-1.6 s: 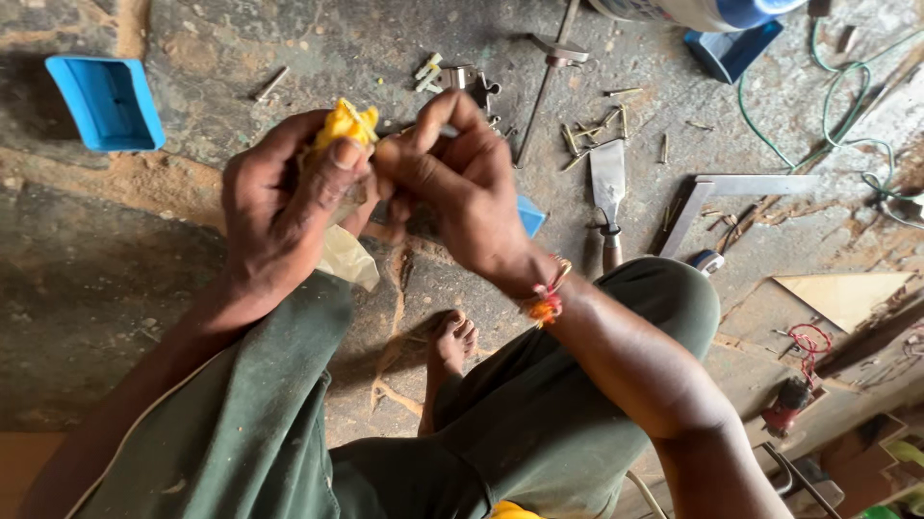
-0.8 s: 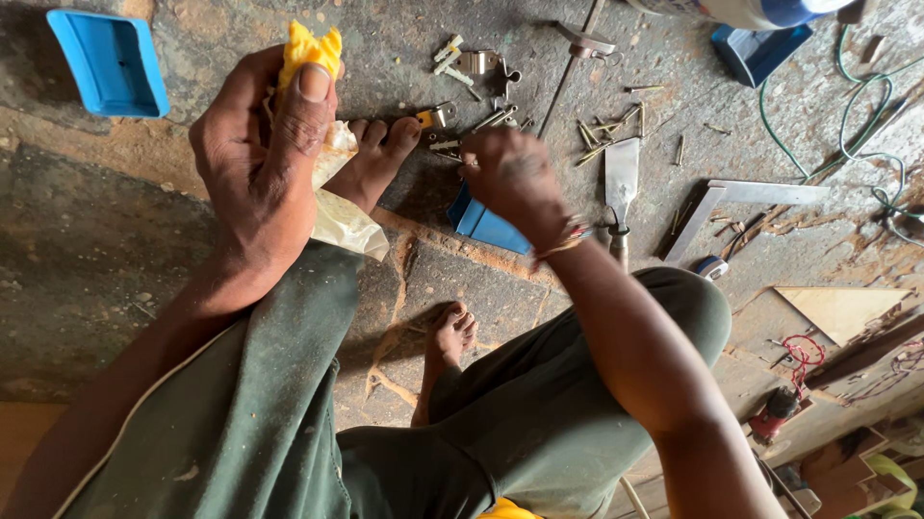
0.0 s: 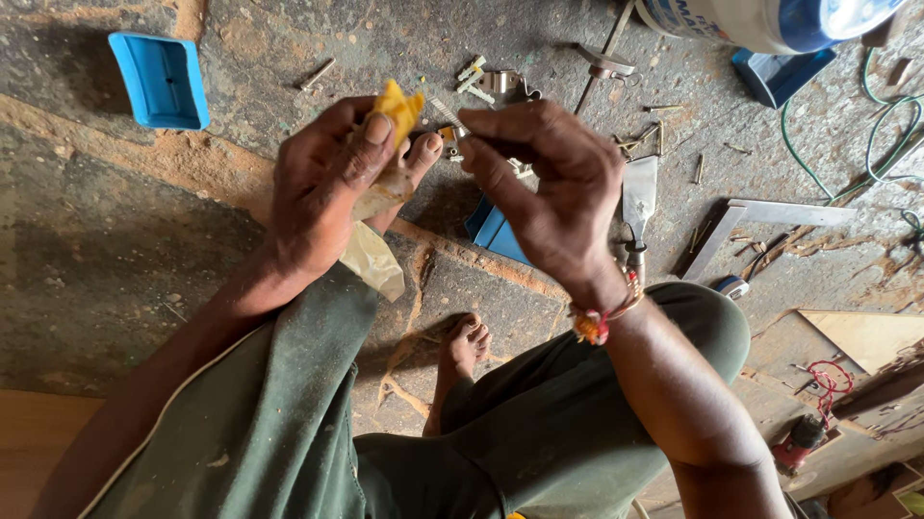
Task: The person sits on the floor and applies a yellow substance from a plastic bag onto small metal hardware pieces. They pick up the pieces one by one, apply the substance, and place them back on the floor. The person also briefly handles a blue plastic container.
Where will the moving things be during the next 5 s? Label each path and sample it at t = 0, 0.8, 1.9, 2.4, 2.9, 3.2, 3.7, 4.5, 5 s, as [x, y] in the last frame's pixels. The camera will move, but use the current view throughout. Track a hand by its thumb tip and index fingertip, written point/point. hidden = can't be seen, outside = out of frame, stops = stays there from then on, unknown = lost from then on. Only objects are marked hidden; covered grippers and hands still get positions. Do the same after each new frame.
plastic bag of yellow wax: [383, 180] [392, 178] [391, 185] [386, 182] [387, 180] [387, 177] [360, 161] [374, 162] [374, 165]
long brass screw: [449, 115] [421, 117] [430, 133] [424, 136] [427, 136] [424, 137] hidden hidden hidden
left hand: [371, 139]/[406, 130] [388, 143]/[415, 130] [396, 152]/[422, 126] [392, 148]/[419, 126] [392, 146]/[413, 122] [389, 148]/[416, 124] [341, 117]/[364, 100] [356, 116]/[377, 100] [357, 115]/[375, 97]
right hand: [474, 145]/[474, 131] [446, 154]/[441, 137] [464, 156]/[469, 147] [464, 152]/[477, 142] [452, 171]/[459, 161] [443, 171]/[453, 172] [578, 128]/[571, 113] [528, 178]/[517, 157] [550, 153]/[543, 144]

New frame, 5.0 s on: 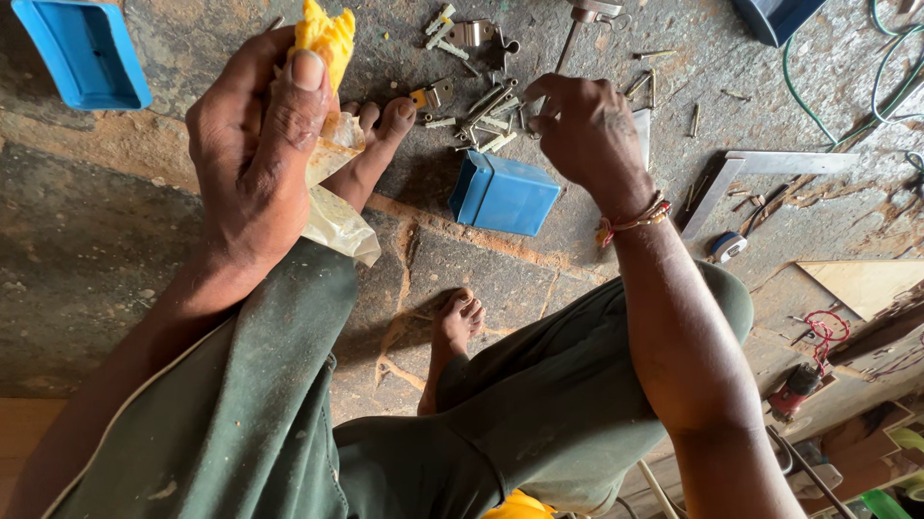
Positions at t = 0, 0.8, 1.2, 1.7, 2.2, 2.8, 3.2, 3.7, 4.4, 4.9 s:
plastic bag of yellow wax: [332, 136] [337, 134] hidden [266, 125] hidden [156, 117] [274, 141] [409, 115] [391, 117] [364, 84]
deep blue plastic container: [504, 193] [504, 193] [504, 193] [475, 171] [464, 111] [414, 18] outside stops
left hand: [302, 77]/[327, 56] [294, 82]/[323, 60] [296, 78]/[327, 59] [294, 71]/[325, 58] [251, 50]/[273, 8] [19, 51]/[112, 51] [135, 86]/[215, 117] [286, 167]/[298, 32] [385, 181]/[378, 104] [359, 137]/[333, 91]
right hand: [535, 113]/[527, 102] [537, 99]/[517, 67] [479, 230]/[509, 143] [474, 227]/[518, 123] [448, 178]/[487, 65] [386, 92]/outside [299, 197]/[314, 93] [309, 189]/[327, 107] [385, 150]/[382, 90] [418, 111]/[426, 81]

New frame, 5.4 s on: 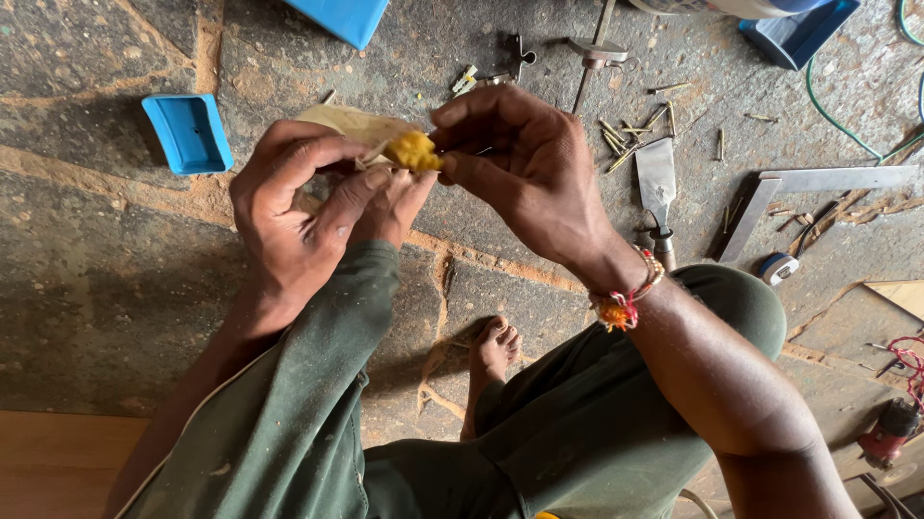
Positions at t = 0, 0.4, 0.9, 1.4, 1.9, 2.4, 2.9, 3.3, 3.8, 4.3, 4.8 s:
plastic bag of yellow wax: [387, 144] [403, 160] [410, 171] [380, 151] [165, 21] [149, 44] stops
deep blue plastic container: [341, 14] [341, 14] [341, 14] [341, 14] [341, 14] [341, 14] [353, 13] [362, 54] [348, 22] [360, 19] [360, 19]
wall plug with screw: [328, 98] [328, 98] [328, 98] [328, 98] [328, 98] [328, 98] hidden hidden hidden [327, 107] [356, 5]
bunch of wall plugs and screws: [499, 153] [499, 153] [499, 153] [499, 153] [499, 153] [499, 153] [499, 153] [472, 151] [455, 144] [463, 155] [463, 155]
left hand: [375, 174]/[360, 153] [376, 175]/[370, 162] [399, 201]/[382, 195] [346, 185]/[334, 181] [213, 116]/[213, 109] [295, 86]/[268, 8] [376, 37]/outside [338, 25]/[371, 34] [260, 2]/[283, 18] [328, 119]/[313, 121] [335, 40]/[330, 21]
right hand: [449, 166]/[445, 126] [454, 158]/[465, 129] [461, 161]/[474, 152] [490, 142]/[494, 124] [492, 111]/[494, 81] [497, 114]/[448, 65] [491, 109]/[470, 69] [490, 131]/[487, 109] [453, 156]/[441, 126] [462, 137]/[452, 112] [475, 124]/[467, 103]

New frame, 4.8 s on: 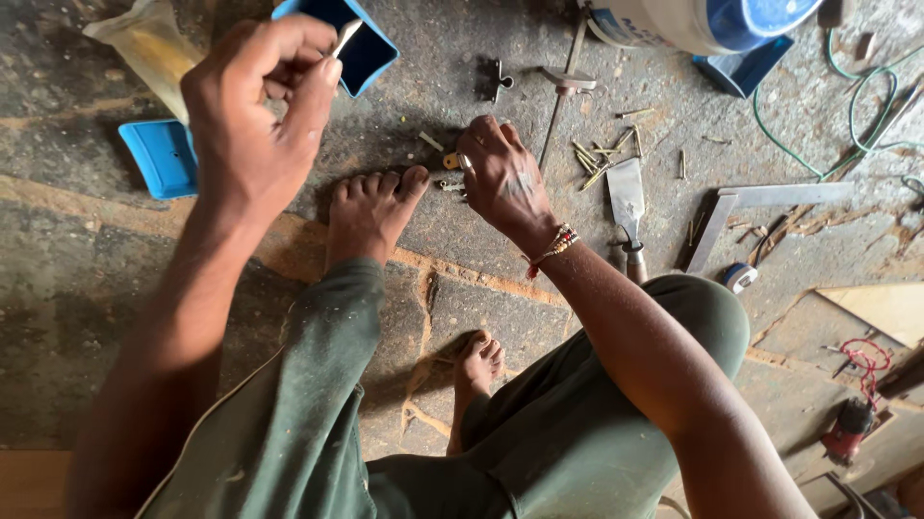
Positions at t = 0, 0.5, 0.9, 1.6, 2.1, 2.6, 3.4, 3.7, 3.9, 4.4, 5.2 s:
bunch of wall plugs and screws: [455, 185] [455, 185] [455, 185] [455, 185] [455, 185] [455, 185] [455, 185] [455, 185] [474, 174] [465, 158] [465, 158]
left hand: [324, 66]/[319, 49] [395, 136]/[392, 131] [387, 129]/[420, 153] [450, 152]/[452, 154] [340, 85]/[337, 71] [287, 78]/[263, 42] [445, 179]/[438, 110] [446, 188]/[438, 116] [463, 184]/[472, 160] [454, 193]/[443, 136] [449, 185]/[447, 120]
right hand: [457, 145]/[448, 125] [459, 138]/[449, 129] [453, 151]/[441, 116] [473, 130]/[453, 105] [474, 129]/[470, 102] [425, 130]/[424, 100] [495, 150]/[503, 112] [511, 153]/[504, 142] [490, 170]/[470, 160] [549, 126]/[543, 123] [529, 124]/[525, 133]

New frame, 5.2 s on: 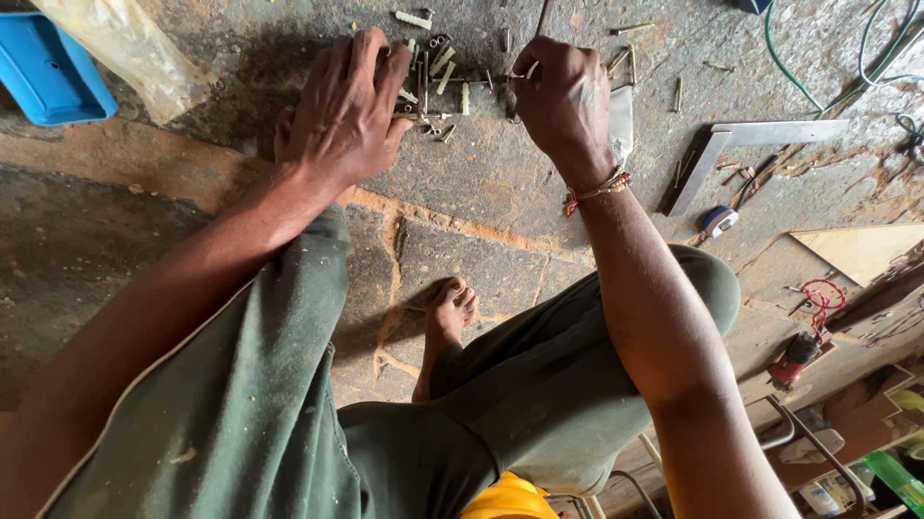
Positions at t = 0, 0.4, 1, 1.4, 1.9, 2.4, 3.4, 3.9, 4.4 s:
left hand: [416, 115]/[411, 32] [418, 112]/[412, 30] [417, 110]/[407, 37] [421, 111]/[406, 33] [420, 111]/[406, 31] [420, 112]/[406, 31] [361, 32]/[392, 59] [386, 44]/[413, 77] [366, 37]/[388, 68]
right hand: [509, 39]/[504, 50] [471, 39]/[480, 66] outside/[479, 22] [502, 17]/[493, 20] [480, 51]/[473, 36] [473, 59]/[461, 32] [507, 26]/[497, 58] [434, 86]/[435, 73] [405, 96]/[420, 34]

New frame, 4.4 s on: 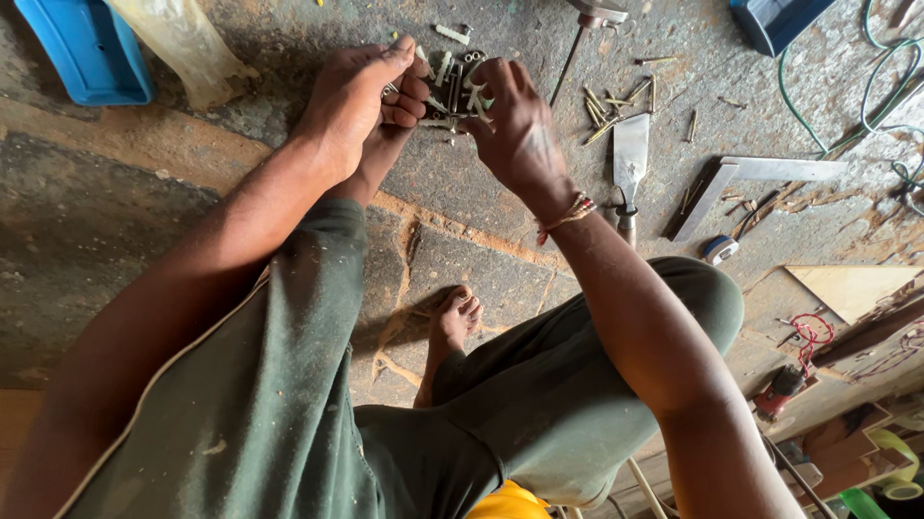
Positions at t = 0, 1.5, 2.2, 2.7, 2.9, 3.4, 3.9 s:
bunch of wall plugs and screws: [459, 95] [422, 110] [451, 101] [451, 101] [473, 109] [464, 95] [458, 93]
left hand: [403, 47]/[420, 77] [378, 42]/[424, 94] unknown
right hand: [433, 105]/[456, 48] [428, 100]/[426, 88] [462, 91]/[465, 84] [477, 132]/[503, 98] [462, 102]/[477, 92] [452, 93]/[466, 37] [454, 96]/[450, 37]

